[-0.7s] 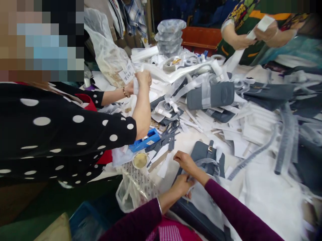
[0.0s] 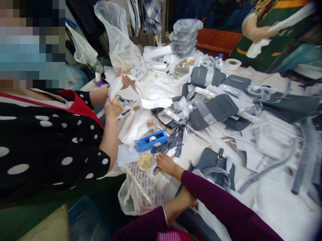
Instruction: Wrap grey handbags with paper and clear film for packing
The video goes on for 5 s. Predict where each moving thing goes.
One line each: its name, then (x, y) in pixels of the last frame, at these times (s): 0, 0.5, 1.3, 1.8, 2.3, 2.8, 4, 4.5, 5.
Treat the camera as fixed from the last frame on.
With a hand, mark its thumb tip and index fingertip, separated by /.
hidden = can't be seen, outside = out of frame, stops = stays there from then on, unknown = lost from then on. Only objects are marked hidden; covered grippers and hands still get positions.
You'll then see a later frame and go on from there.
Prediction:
grey handbag with gold clasp: (212, 199) (212, 199) (217, 205) (214, 206) (213, 200) (213, 194) stops
narrow brown cardboard strip: hidden (186, 164) (231, 213) (200, 152) (200, 152) (188, 155) (174, 156) (181, 150) (183, 150)
right hand: (159, 163)/(158, 164) (183, 148)/(181, 150) (237, 200)/(233, 201) (218, 175)/(208, 164) (206, 165)/(205, 168) (190, 151)/(189, 154) (174, 154)/(176, 157) (183, 155)/(180, 156) (186, 151)/(185, 145)

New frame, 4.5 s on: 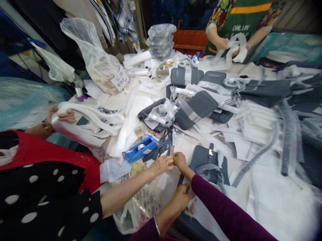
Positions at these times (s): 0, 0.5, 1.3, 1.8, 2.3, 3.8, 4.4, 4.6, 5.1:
grey handbag with gold clasp: (208, 195) (208, 195) (207, 195) (207, 199) (205, 197) (212, 206) (209, 206) stops
narrow brown cardboard strip: (172, 153) (174, 153) hidden hidden hidden (204, 200) (197, 197) (197, 197) hidden
wide brown cardboard strip: hidden hidden hidden hidden (157, 172) (161, 164) stops
right hand: (174, 159)/(171, 160) (176, 154)/(174, 148) outside (167, 167)/(170, 171) (163, 174)/(164, 178) (212, 208)/(210, 206) (196, 196)/(196, 198) (197, 194)/(199, 198) (203, 191)/(199, 194)

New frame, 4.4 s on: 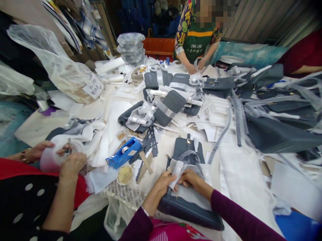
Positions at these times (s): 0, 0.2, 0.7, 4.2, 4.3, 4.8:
grey handbag with gold clasp: (190, 184) (190, 184) (190, 184) (202, 198) (202, 196) (189, 192)
piece of clear tape: hidden hidden hidden hidden outside (177, 172)
left hand: (179, 176)/(178, 177) (179, 175)/(178, 177) (179, 176)/(178, 178) (196, 190)/(188, 187) (193, 189)/(187, 184) (181, 179)/(174, 167)
right hand: (180, 180)/(180, 181) (181, 178)/(183, 181) (183, 173)/(180, 176) outside outside (179, 174)/(180, 179)

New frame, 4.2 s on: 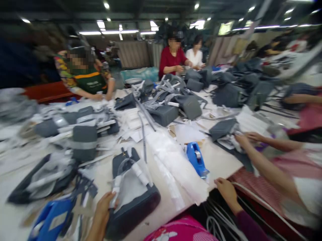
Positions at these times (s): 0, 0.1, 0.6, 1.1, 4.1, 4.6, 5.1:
grey handbag with gold clasp: (130, 191) (130, 189) (125, 195) (127, 192) (130, 193) (136, 198) (138, 196)
piece of clear tape: hidden (202, 175) (107, 191) (114, 191) hidden hidden hidden
left hand: (119, 190)/(117, 194) (117, 191)/(116, 193) (114, 193)/(107, 190) (115, 195)/(114, 193) unknown
right hand: (213, 180)/(215, 185) (200, 175)/(201, 179) (111, 191)/(112, 194) (120, 193)/(120, 192) (114, 212)/(107, 210) (146, 171)/(143, 183) (150, 173)/(152, 170)

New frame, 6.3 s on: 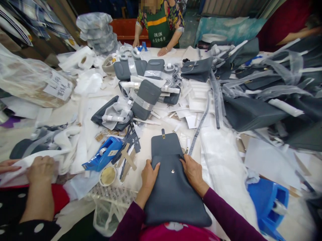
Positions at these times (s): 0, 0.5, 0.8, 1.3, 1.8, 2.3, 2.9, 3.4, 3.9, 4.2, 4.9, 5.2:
grey handbag with gold clasp: (174, 182) (173, 180) (174, 180) (172, 173) (174, 172) (174, 172) (174, 172) (169, 189) (168, 182) stops
translucent white paper sheet: hidden hidden hidden (284, 162) (290, 162) (291, 163) (261, 169) (163, 166) (158, 169) (163, 166) (161, 168) (166, 169)
left hand: (158, 164)/(152, 163) (151, 163)/(152, 156) (176, 172)/(176, 159) (170, 168)/(174, 159) (169, 168)/(173, 159) (168, 167)/(172, 159) (173, 171)/(174, 161) (154, 160)/(161, 159) (155, 163)/(155, 156) (155, 163)/(154, 156) (151, 160)/(149, 148) (162, 159)/(166, 155)
right hand: (182, 160)/(182, 160) (180, 157)/(179, 155) (180, 155)/(181, 152) (181, 158)/(180, 152) (275, 169)/(270, 157) (260, 165)/(256, 162) (232, 163)/(229, 162) (161, 180)/(161, 181) (170, 156)/(168, 149) (178, 151)/(177, 146) (161, 167)/(159, 158) (165, 165)/(163, 156)

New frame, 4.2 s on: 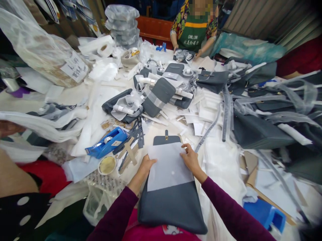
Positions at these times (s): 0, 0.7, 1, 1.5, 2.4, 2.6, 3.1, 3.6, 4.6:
translucent white paper sheet: (169, 166) (166, 167) (170, 168) (170, 168) (171, 169) (170, 169) (175, 168) (170, 164) (170, 164)
thin white wrapping strip: hidden hidden hidden hidden hidden hidden hidden (185, 142) (169, 140)
left hand: (159, 161)/(158, 155) (155, 158)/(155, 146) (166, 159)/(170, 156) (167, 160)/(166, 158) (168, 159)/(164, 158) (165, 157)/(163, 158) (162, 158)/(166, 153) (174, 171)/(173, 156) (177, 172)/(170, 157)
right hand: (183, 154)/(182, 149) (164, 167)/(162, 158) (167, 166)/(166, 156) (170, 161)/(174, 158) (171, 161)/(175, 159) (174, 159)/(175, 158) (174, 158)/(174, 157) (188, 143)/(187, 145) (180, 140)/(178, 138)

